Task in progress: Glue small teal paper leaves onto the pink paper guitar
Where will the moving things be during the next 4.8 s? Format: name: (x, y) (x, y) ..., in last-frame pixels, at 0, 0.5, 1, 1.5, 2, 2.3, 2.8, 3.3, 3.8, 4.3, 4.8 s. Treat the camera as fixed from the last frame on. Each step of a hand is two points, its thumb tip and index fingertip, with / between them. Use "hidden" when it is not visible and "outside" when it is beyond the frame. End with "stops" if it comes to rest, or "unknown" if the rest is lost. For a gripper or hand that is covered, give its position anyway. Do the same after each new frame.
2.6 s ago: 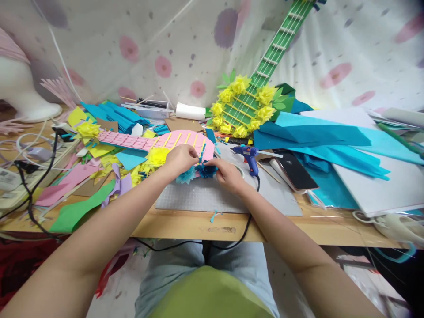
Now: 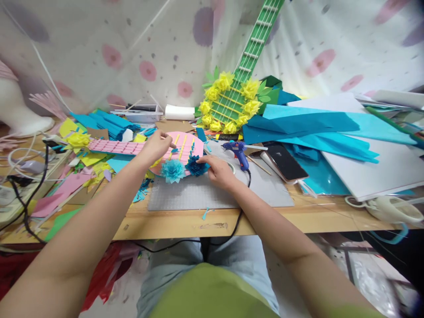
blue hot glue gun: (237, 150) (237, 150) (237, 150) (239, 149) (234, 153) (230, 155) (229, 156) (230, 154) (239, 145) stops
small teal paper leaf sprig: hidden (176, 150) (174, 146) (191, 148) (193, 149) (194, 149) (194, 149) (195, 150) (196, 147) (191, 149) (195, 151)
left hand: (171, 141)/(170, 139) (176, 150)/(170, 151) (174, 147)/(170, 147) (193, 148)/(181, 143) (194, 158)/(185, 150) (195, 157)/(186, 150) (197, 157)/(186, 150) (199, 158)/(190, 150) (197, 149)/(185, 144) (190, 150)/(177, 151) (198, 149)/(186, 152)
right hand: (210, 170)/(195, 164) (233, 164)/(225, 165) (250, 158)/(251, 152) (232, 152)/(236, 154) (225, 159)/(228, 165) (220, 161)/(225, 165) (221, 161)/(224, 163) (221, 161)/(225, 164) (231, 149)/(236, 151) (231, 157)/(241, 160) (197, 153)/(200, 152)

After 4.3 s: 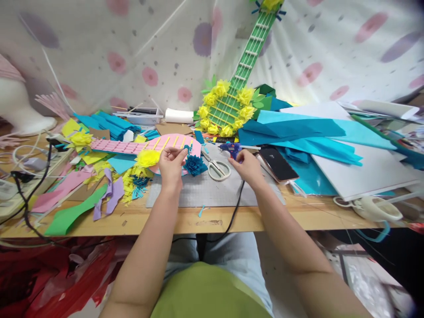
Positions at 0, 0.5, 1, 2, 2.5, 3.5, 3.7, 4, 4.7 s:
small teal paper leaf sprig: (188, 148) (192, 150) (189, 152) (210, 166) (208, 171) (186, 154) (187, 152) (191, 149) (186, 152)
left hand: (187, 149)/(175, 151) (195, 149)/(184, 152) (184, 148)/(176, 149) (198, 168)/(201, 151) (189, 155)/(190, 144) (185, 152)/(184, 156) (182, 152)/(180, 157) (170, 146)/(167, 155) (181, 154)/(167, 154)
right hand: (226, 158)/(236, 161) (194, 152)/(197, 152) (188, 152)/(193, 154) (210, 168)/(215, 168) (205, 175)/(207, 173) (184, 156)/(188, 157) (188, 154)/(192, 154) (192, 150)/(196, 152) (193, 155)/(196, 157)

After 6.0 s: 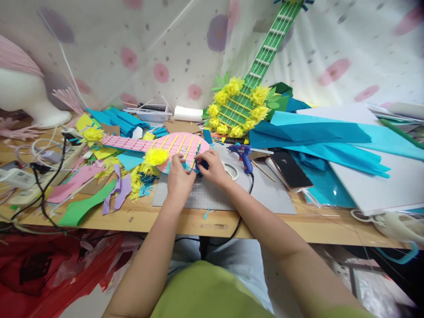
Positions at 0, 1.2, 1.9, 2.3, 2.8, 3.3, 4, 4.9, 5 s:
left hand: (191, 172)/(184, 158) (193, 169)/(188, 154) (195, 171)/(186, 159) (199, 171)/(186, 158) (191, 167)/(183, 151) (191, 167)/(193, 169) (200, 163)/(205, 157) (193, 160)/(203, 155) (196, 160)/(204, 157)
right hand: (200, 165)/(193, 161) (201, 166)/(193, 161) (202, 166)/(193, 161) (201, 166)/(194, 161) (207, 159)/(201, 156) (243, 165)/(241, 165) (287, 172)/(290, 165) (291, 171)/(286, 158) (298, 172)/(291, 160)

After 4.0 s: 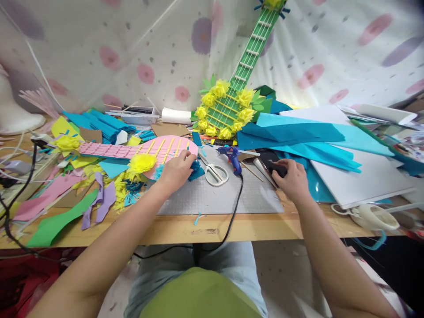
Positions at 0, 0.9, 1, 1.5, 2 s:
left hand: (189, 167)/(194, 161) (181, 164)/(192, 159) (185, 164)/(192, 161) (188, 169)/(195, 171) (186, 169)/(193, 171)
right hand: (274, 171)/(276, 165) (277, 170)/(272, 158) (283, 172)/(276, 160) (284, 177)/(279, 172) (264, 172)/(279, 157)

